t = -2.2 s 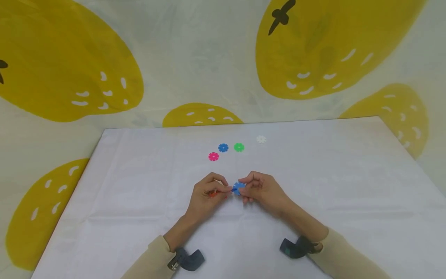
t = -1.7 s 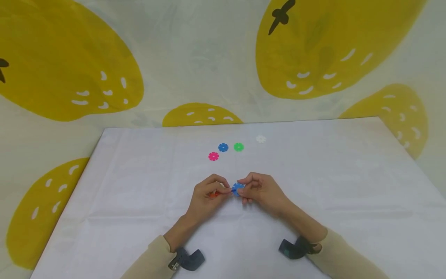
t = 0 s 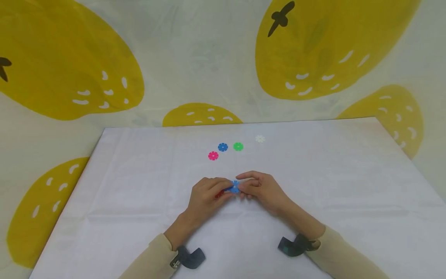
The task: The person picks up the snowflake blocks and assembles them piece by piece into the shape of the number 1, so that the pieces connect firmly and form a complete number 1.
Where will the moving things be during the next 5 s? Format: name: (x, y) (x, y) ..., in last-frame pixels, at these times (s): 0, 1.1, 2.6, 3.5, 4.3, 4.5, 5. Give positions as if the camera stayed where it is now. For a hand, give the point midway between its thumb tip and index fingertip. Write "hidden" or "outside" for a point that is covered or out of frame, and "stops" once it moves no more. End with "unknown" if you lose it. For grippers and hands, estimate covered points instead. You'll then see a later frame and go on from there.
right hand: (243, 184) (246, 179) (270, 132) (265, 137) (267, 136) (267, 136) (266, 143)

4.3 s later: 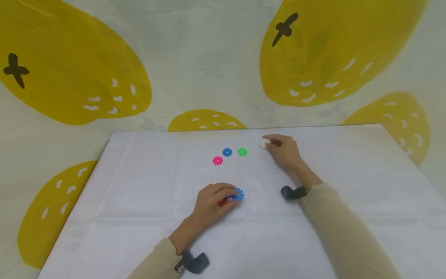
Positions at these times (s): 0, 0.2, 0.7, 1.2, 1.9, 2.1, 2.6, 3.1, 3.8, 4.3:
white snowflake block: (265, 143) (265, 143) (265, 151) (260, 162) (254, 178) (252, 183) (248, 187) (247, 189) stops
right hand: (271, 141) (271, 141) (270, 149) (265, 161) (260, 178) (258, 182) (254, 188) (252, 190) (250, 192) (250, 194)

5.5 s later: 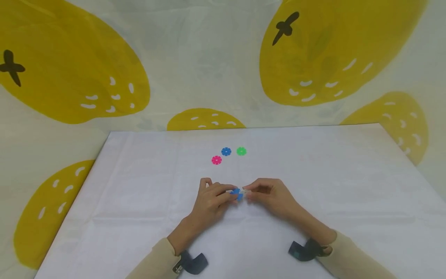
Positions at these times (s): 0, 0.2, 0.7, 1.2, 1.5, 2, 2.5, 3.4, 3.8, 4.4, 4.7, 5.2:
right hand: (250, 195) (251, 194) (250, 193) (250, 192) (249, 193) (256, 186) (259, 162) (246, 146) (246, 147) stops

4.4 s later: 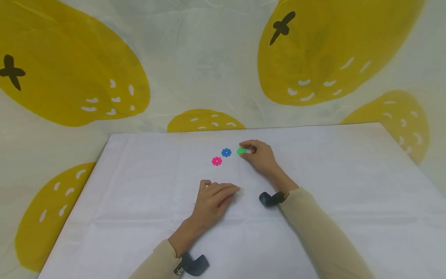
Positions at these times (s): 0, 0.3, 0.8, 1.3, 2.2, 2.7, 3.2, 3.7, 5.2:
green snowflake block: (242, 151) (243, 151) (243, 151) (245, 154) (252, 168) (252, 180) (250, 187) (248, 188) (248, 193)
right hand: (246, 149) (246, 150) (246, 151) (249, 152) (256, 167) (257, 178) (253, 184) (253, 186) (252, 192)

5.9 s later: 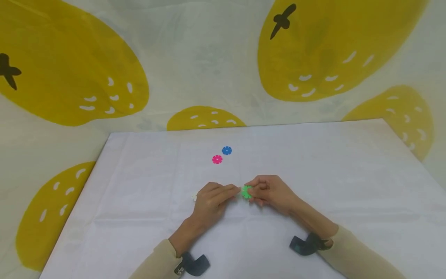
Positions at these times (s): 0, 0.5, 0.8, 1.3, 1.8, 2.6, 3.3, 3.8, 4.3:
multicolored snowflake block chain: (223, 198) (220, 194) (219, 193) (215, 193) stops
right hand: (251, 191) (252, 187) (251, 187) (250, 192) (248, 193) (249, 185) (240, 149) (233, 144) (232, 148)

